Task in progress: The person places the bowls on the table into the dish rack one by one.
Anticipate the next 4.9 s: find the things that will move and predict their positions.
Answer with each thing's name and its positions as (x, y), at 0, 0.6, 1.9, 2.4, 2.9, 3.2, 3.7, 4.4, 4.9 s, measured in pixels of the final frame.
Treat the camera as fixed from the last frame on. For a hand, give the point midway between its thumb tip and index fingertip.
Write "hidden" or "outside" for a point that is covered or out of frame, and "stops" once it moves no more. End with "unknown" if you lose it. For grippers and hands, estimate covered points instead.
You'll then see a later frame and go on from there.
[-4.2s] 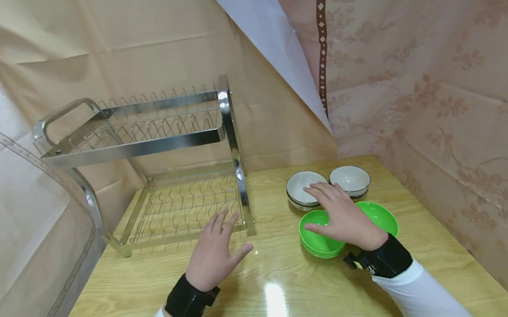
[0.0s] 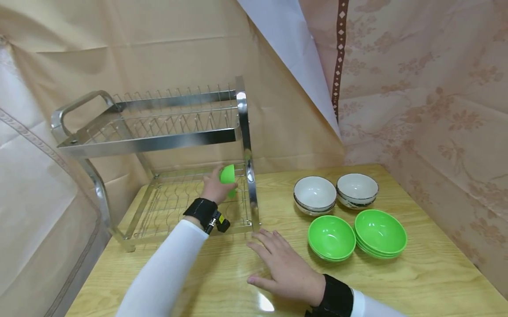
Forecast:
small green plastic bowl: (331, 237) (331, 237) (331, 237) (331, 237) (331, 237) (327, 221) (320, 223) (300, 222) (258, 252)
left hand: (231, 174) (232, 172) (248, 232) (250, 232) (255, 230) (260, 230) (260, 230) (253, 225) (254, 226)
right hand: (248, 260) (249, 261) (272, 242) (303, 233) (314, 246) (317, 248) (313, 247) (306, 236) (282, 266)

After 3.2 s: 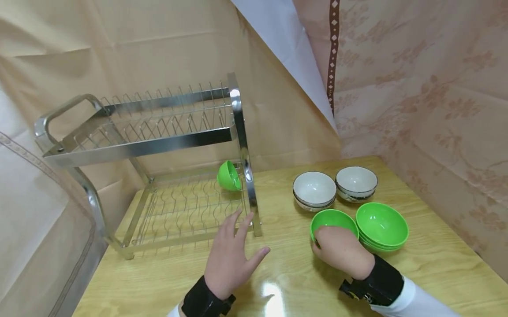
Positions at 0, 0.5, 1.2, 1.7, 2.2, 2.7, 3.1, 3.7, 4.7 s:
small green plastic bowl: (334, 224) (327, 225) (312, 218) (272, 244) (266, 247) (225, 227) (194, 200) (202, 186) (209, 179)
left hand: (261, 230) (260, 231) (253, 225) (254, 227) (251, 229) (214, 221) (193, 197) (206, 184) (209, 176)
right hand: (319, 245) (316, 244) (308, 234) (285, 266) (280, 271) (267, 263) (238, 267) (229, 260) (233, 260)

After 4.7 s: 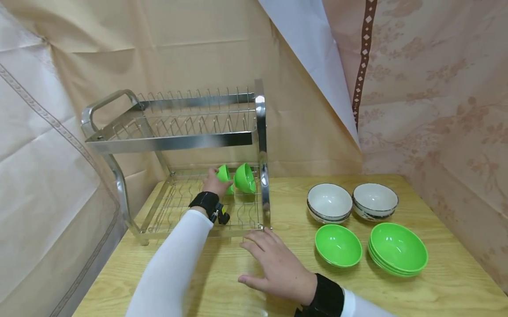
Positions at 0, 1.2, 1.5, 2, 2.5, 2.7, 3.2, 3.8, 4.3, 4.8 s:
small green plastic bowl: (338, 246) (338, 246) (338, 246) (338, 246) (338, 246) (337, 239) (336, 239) (297, 243) (289, 252) (272, 243)
left hand: (225, 175) (239, 195) (260, 223) (266, 229) unknown
right hand: (240, 260) (249, 255) (276, 247) (314, 235) (320, 253) (323, 260) (324, 262) (299, 273) (293, 281) (288, 267)

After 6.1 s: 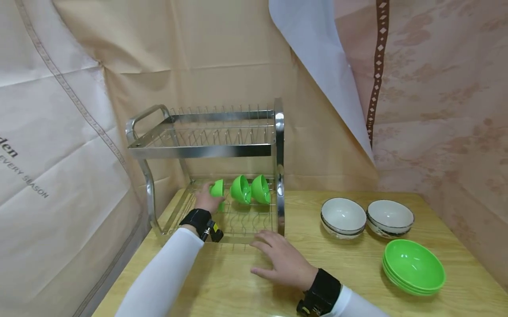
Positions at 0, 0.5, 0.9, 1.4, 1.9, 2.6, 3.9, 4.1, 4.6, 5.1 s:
left hand: (219, 189) (222, 186) (219, 189) (218, 188) (232, 192) (287, 238) (281, 233) (281, 232) (282, 233) (278, 230)
right hand: (251, 256) (255, 256) (256, 255) (255, 256) (279, 258) (320, 244) (334, 229) (334, 227) (335, 226) (336, 220)

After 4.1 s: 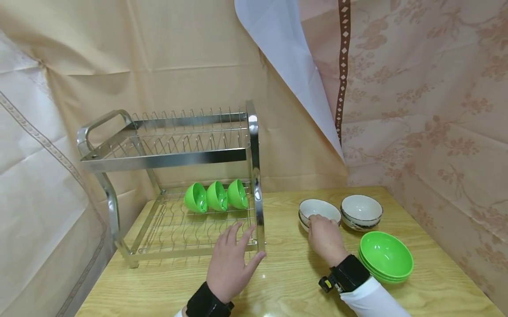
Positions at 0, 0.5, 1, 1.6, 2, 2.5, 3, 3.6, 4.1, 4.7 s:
white ceramic bowl with dark rim: (319, 212) (319, 213) (319, 208) (288, 229) (272, 247) (267, 247) (223, 245) (167, 208) (169, 198) (177, 192)
left hand: (261, 237) (262, 238) (258, 235) (254, 235) (255, 236) (250, 238) (205, 242) (160, 206) (170, 197) (179, 192)
right hand: (311, 225) (313, 225) (313, 219) (287, 250) (275, 271) (272, 272) (255, 269) (221, 267) stops

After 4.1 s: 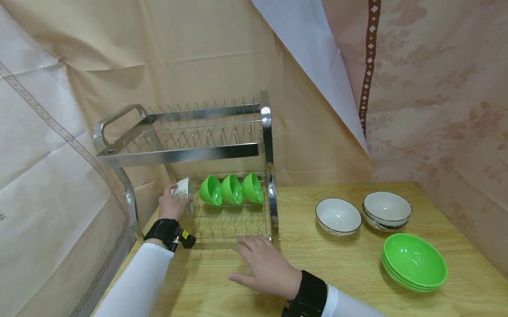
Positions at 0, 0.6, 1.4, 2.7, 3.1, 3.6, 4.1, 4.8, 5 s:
left hand: (184, 191) (193, 186) (188, 185) (192, 186) (251, 224) (291, 245) (291, 245) (289, 245) (287, 243)
right hand: (232, 262) (233, 263) (234, 264) (249, 267) (284, 262) (325, 234) (325, 228) (331, 233) (331, 232)

